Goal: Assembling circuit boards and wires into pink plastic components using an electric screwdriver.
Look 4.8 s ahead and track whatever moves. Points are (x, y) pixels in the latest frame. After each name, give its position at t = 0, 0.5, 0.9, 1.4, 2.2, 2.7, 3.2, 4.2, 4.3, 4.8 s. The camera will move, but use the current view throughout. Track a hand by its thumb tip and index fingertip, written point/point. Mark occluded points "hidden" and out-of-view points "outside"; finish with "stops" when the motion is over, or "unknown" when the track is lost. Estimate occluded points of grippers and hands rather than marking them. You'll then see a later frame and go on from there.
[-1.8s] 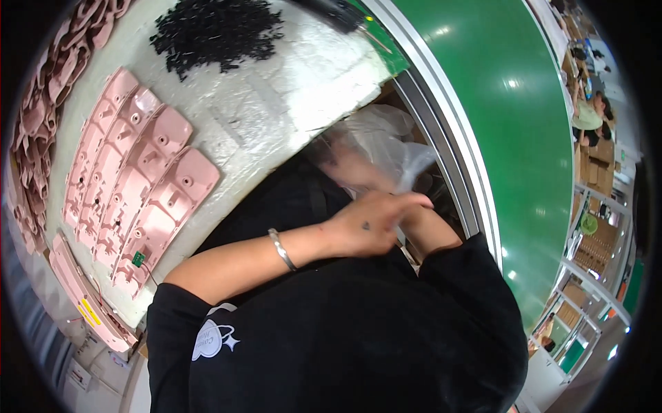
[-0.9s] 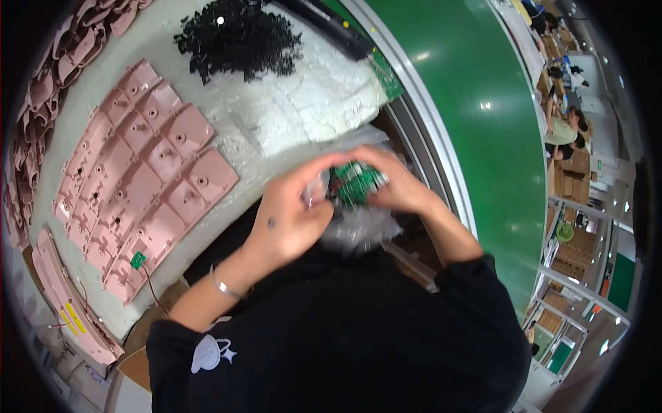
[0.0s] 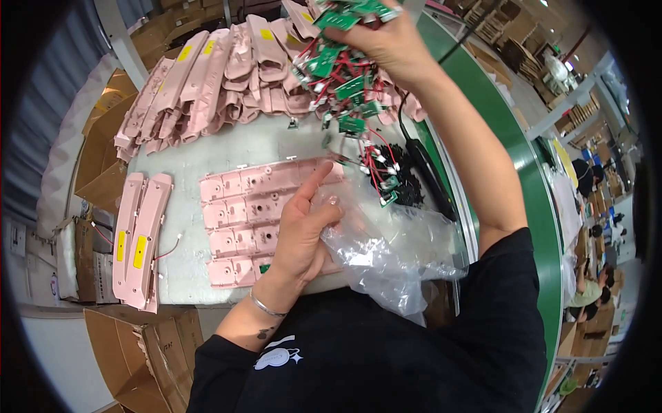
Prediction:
clear plastic bag: (388, 248) (380, 259) (387, 267) (392, 275) (395, 282) (380, 311) (407, 304) (418, 296) stops
bundle of green circuit boards with red wires: (346, 77) (292, 125) (288, 130) (296, 132) (290, 131) (309, 131) stops
black electric screwdriver: (429, 178) (429, 178) (429, 178) (429, 178) (429, 178) (429, 178) (429, 178) (429, 178) (435, 169) (453, 179)
left hand: (342, 213)/(333, 166) (344, 235)/(344, 187) (354, 254)/(367, 207) (367, 274)/(380, 228) (373, 283)/(390, 246) (352, 300)/(374, 276) (365, 341)/(383, 307) (358, 310)/(369, 282) (349, 293)/(360, 264) (273, 182)/(275, 169)
right hand: (323, 29)/outside (284, 134)/(256, 113) (295, 135)/(264, 124) (285, 135)/(273, 118) (301, 143)/(299, 141) (411, 294)/(400, 262) (425, 320)/(427, 312) (422, 262)/(419, 250) (440, 208)/(446, 185) (462, 205)/(458, 167)

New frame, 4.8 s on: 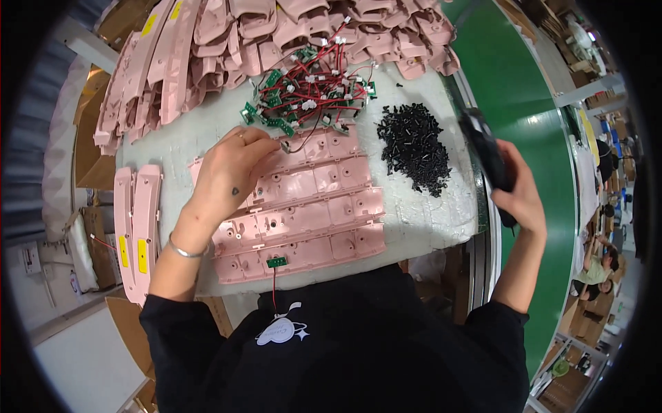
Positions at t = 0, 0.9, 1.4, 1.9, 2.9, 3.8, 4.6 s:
black electric screwdriver: (489, 163) (525, 181) (521, 180) (525, 191) (547, 217) (485, 231) (439, 254)
small green circuit board with red wire: (283, 146) (221, 107) (178, 125) (346, 201) hidden (345, 206) (261, 182)
left hand: (272, 160)/(274, 145) (223, 112)/(228, 88) (178, 136)/(177, 112) (338, 213)/(348, 193) (428, 203)/(430, 196) (372, 185)/(371, 174) (256, 188)/(256, 188)
right hand: (494, 189)/(493, 142) (500, 174)/(514, 150) (498, 174)/(512, 152) (497, 183)/(514, 157) (545, 243)/(575, 203) (538, 267)/(578, 229) (529, 265)/(565, 220)

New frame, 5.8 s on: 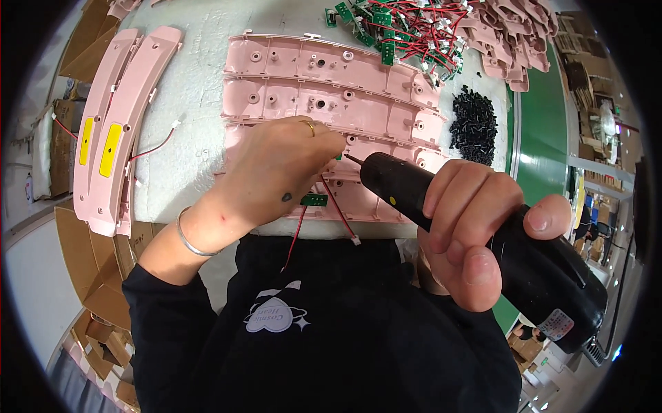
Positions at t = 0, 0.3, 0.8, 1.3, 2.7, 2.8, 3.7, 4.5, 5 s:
black electric screwdriver: (486, 243) (475, 236) (454, 233) (428, 257) (566, 241) (568, 241) (574, 234) (576, 229) (481, 222)
small green circuit board with red wire: (336, 157) (327, 168) (324, 169) (324, 172) hidden hidden hidden hidden (327, 152)
left hand: (316, 163)/(322, 158) (313, 165)/(318, 157) (313, 168)/(318, 159) (321, 170)/(323, 161) (449, 163)/(460, 153) (478, 174)/(488, 162) (493, 170)/(497, 160) (441, 138)/(448, 130) (302, 162)/(305, 148)
right hand: (470, 269)/(552, 219) (456, 264)/(541, 216) (436, 266)/(524, 217) (347, 277)/(418, 256) (575, 237)/(591, 226) (580, 242)/(596, 232) (587, 249)/(604, 235) (585, 267)/(613, 243) (461, 274)/(553, 219)

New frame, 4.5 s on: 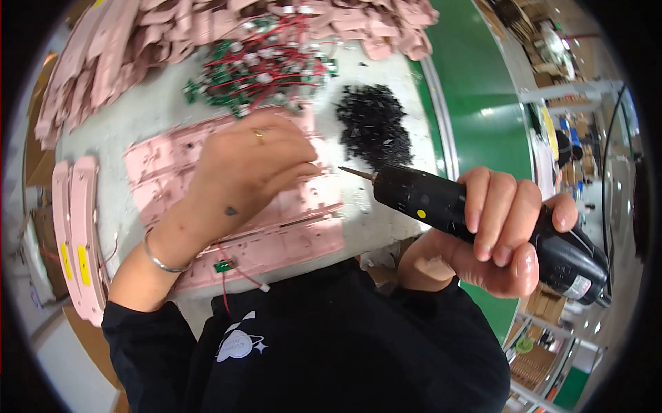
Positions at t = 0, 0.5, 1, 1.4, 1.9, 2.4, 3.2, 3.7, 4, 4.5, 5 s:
black electric screwdriver: (491, 222) (231, 301) (195, 302) (184, 308) (190, 322) (213, 342) (191, 320) (192, 331) (211, 334) (220, 344) (216, 342)
left hand: (308, 169)/(308, 159) (211, 232)/(204, 222) (207, 228)/(206, 222) (212, 224)/(209, 220) (210, 224)/(205, 219) (214, 233)/(212, 223) (224, 248)/(210, 211) (220, 240)/(214, 228) (215, 242)/(209, 234) (217, 242)/(211, 235) (222, 243)/(214, 235)
right hand: (521, 267)/(568, 222) (251, 337)/(236, 314) (205, 322)/(189, 298) (185, 315)/(183, 298) (216, 385)/(175, 384) (239, 412)/outside (206, 341)/(180, 322) (212, 378)/(178, 374) (233, 397)/(200, 404) (243, 405)/outside (238, 399)/outside

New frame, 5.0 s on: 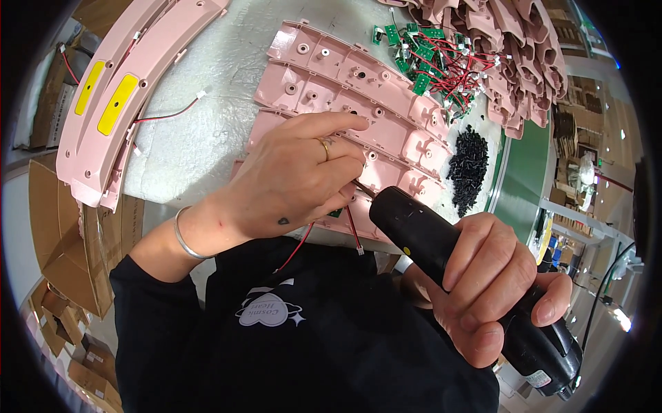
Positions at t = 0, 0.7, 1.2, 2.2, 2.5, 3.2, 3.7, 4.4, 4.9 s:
black electric screwdriver: (478, 284) (478, 285) (483, 277) (466, 246) (441, 258) (546, 248) (522, 245) (533, 275) (531, 288)
left hand: (341, 185)/(350, 172) (338, 185)/(348, 171) (339, 191)/(350, 176) (329, 197)/(348, 148) (324, 195)/(352, 150) (323, 185)/(353, 143) (342, 83)/(353, 48) (447, 211)/(461, 203) (440, 211)/(451, 200)
right hand: (480, 344)/(548, 323) (468, 346)/(542, 323) (476, 346)/(549, 317) (443, 279)/(518, 241) (390, 287)/(472, 257) (562, 269)/(590, 252) (524, 232)/(538, 220) (550, 298)/(566, 282) (535, 318)/(563, 305)

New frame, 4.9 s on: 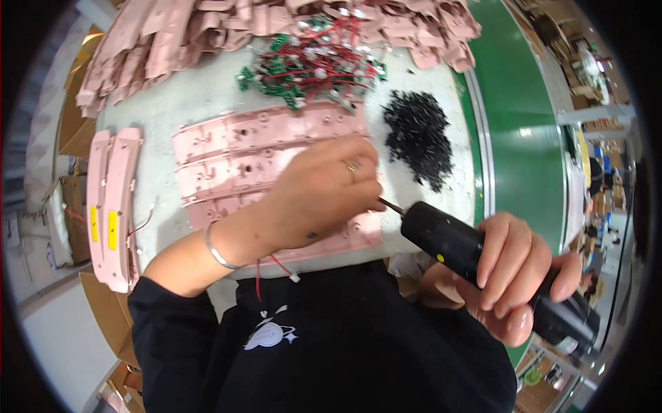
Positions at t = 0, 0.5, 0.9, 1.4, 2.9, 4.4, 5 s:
black electric screwdriver: (502, 271) (511, 220) (515, 220) (518, 219) (312, 187) (515, 195) (508, 194)
small green circuit board with red wire: hidden (246, 71) (248, 77) (230, 26) (252, 170) (256, 167) (259, 170)
left hand: (371, 208)/(370, 192) (267, 107)/(268, 81) (250, 87)/(248, 70) (240, 35)/(252, 18) (251, 176)/(248, 171) (249, 173)/(247, 167) (263, 173)/(265, 160)
right hand: (517, 319)/(574, 282) (537, 246)/(566, 208) (536, 235)/(563, 200) (532, 231)/(558, 194) (277, 189)/(323, 109) (514, 169)/(536, 147) (497, 171)/(515, 153)

